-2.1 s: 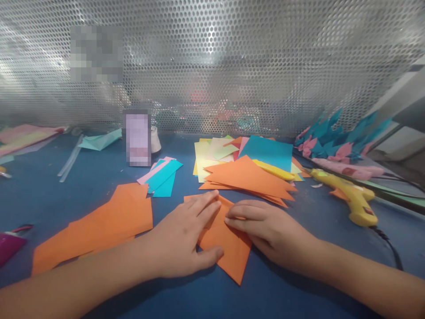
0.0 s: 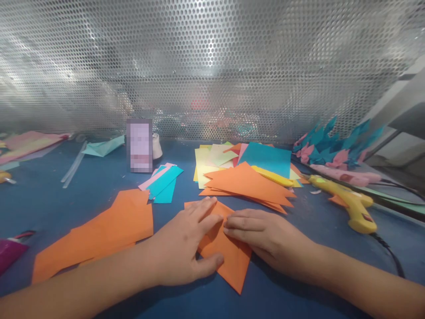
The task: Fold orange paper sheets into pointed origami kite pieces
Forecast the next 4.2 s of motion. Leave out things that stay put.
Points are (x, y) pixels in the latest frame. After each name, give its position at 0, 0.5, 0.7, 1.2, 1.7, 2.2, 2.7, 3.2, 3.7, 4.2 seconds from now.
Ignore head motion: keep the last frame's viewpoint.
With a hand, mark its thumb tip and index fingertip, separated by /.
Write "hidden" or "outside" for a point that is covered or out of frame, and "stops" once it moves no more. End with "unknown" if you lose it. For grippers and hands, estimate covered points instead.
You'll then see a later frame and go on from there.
left hand: (220, 261)/(223, 223) (223, 261)/(222, 205) (224, 264)/(224, 207) (224, 263)/(226, 211) (223, 262)/(222, 216) (221, 262)/(220, 214) (221, 263)/(222, 217) (221, 262)/(222, 217) (220, 261)/(224, 220) (222, 263)/(227, 218)
right hand: (240, 233)/(222, 237) (241, 232)/(223, 239) (245, 231)/(226, 237) (240, 223)/(234, 226) (236, 223)/(230, 224) (238, 234)/(223, 230) stops

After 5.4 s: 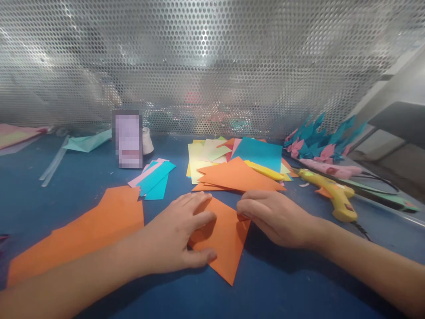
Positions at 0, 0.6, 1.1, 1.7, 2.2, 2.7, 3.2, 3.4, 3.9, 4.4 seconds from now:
left hand: (215, 258)/(216, 223) (215, 258)/(215, 223) (215, 254)/(215, 220) (198, 211)/(195, 189) (202, 217)/(197, 194) (202, 220)/(189, 198) (196, 203)/(180, 199) (191, 199)/(181, 201) (181, 192)/(185, 197) (197, 205)/(197, 201)
right hand: (249, 209)/(241, 219) (247, 212)/(239, 221) (237, 219)/(227, 223) (232, 240)/(224, 229) (232, 243)/(224, 232) (233, 245)/(224, 233) (232, 245)/(217, 227) stops

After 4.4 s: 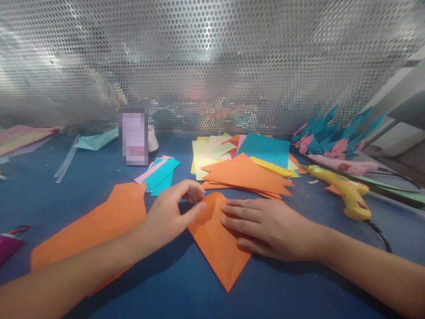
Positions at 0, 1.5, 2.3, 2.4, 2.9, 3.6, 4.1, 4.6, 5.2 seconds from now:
left hand: (202, 201)/(202, 197) (219, 230)/(222, 234) (210, 218)/(217, 219) (210, 219)/(217, 216) (213, 220)/(221, 215) (210, 224)/(216, 218) (193, 219)/(201, 232) (197, 228)/(196, 232) (218, 240)/(222, 222)
right hand: (238, 241)/(221, 223) (237, 241)/(221, 222) (236, 241)/(219, 222) (236, 241)/(219, 222) (236, 240)/(220, 224) (236, 241)/(220, 226) (237, 241)/(219, 224) (237, 241)/(220, 226) (241, 204)/(231, 201)

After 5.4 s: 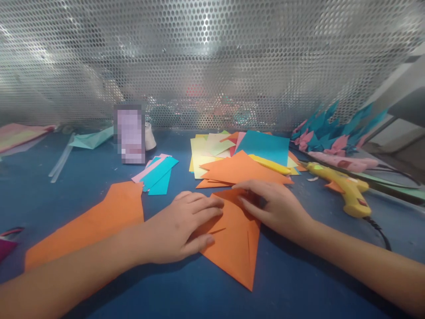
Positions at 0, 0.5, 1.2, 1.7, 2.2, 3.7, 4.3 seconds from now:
left hand: (215, 238)/(225, 216) (214, 238)/(226, 216) (213, 238)/(224, 215) (214, 239)/(223, 216) (213, 237)/(222, 219) (213, 238)/(227, 206) (214, 238)/(227, 208)
right hand: (241, 196)/(233, 193) (245, 200)/(232, 201) (246, 204)/(233, 204) (247, 203)/(233, 204) (248, 202)/(232, 205) (239, 201)/(235, 195) (236, 211)/(232, 207)

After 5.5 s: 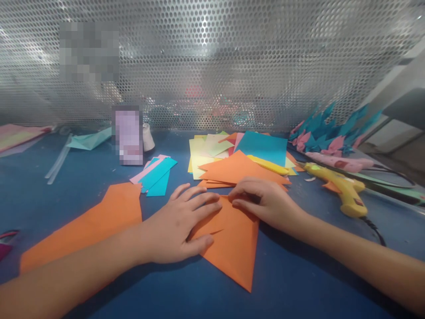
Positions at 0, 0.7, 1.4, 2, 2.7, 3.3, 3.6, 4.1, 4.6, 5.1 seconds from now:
orange kite-shaped folded paper: (230, 237) (230, 236) (230, 236) (229, 236) (229, 237) (229, 237) (225, 235) (221, 237) stops
left hand: (212, 238)/(226, 208) (212, 239)/(225, 208) (213, 239)/(224, 204) (212, 238)/(225, 207) (211, 237)/(220, 206) (210, 237)/(218, 207) (202, 215)/(209, 198) (195, 200)/(196, 190) (195, 201)/(201, 204) (196, 200)/(196, 191)
right hand: (234, 199)/(230, 200) (234, 199)/(225, 197) (236, 211)/(234, 213) (236, 209)/(234, 220) (230, 208)/(221, 212) (233, 204)/(237, 220) (233, 206)/(231, 216) (236, 215)/(233, 223) (229, 206)/(225, 212) (229, 209)/(223, 215)

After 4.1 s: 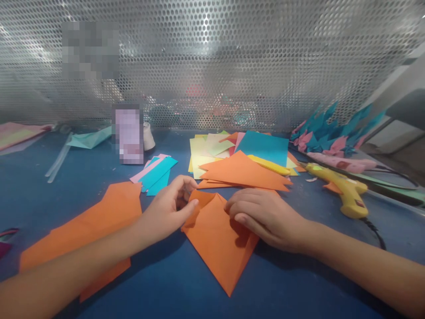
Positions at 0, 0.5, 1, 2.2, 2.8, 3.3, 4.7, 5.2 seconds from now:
left hand: (196, 200)/(196, 190) (195, 201)/(201, 204) (196, 200)/(197, 191) (193, 208)/(204, 210) (193, 207)/(202, 210) (194, 208)/(198, 215) (192, 206)/(202, 212) (187, 204)/(208, 210)
right hand: (237, 215)/(234, 224) (230, 206)/(226, 213) (230, 210)/(224, 215) (234, 211)/(217, 209) (235, 212)/(219, 213) (227, 208)/(214, 204) (239, 214)/(211, 205) (238, 214)/(210, 203)

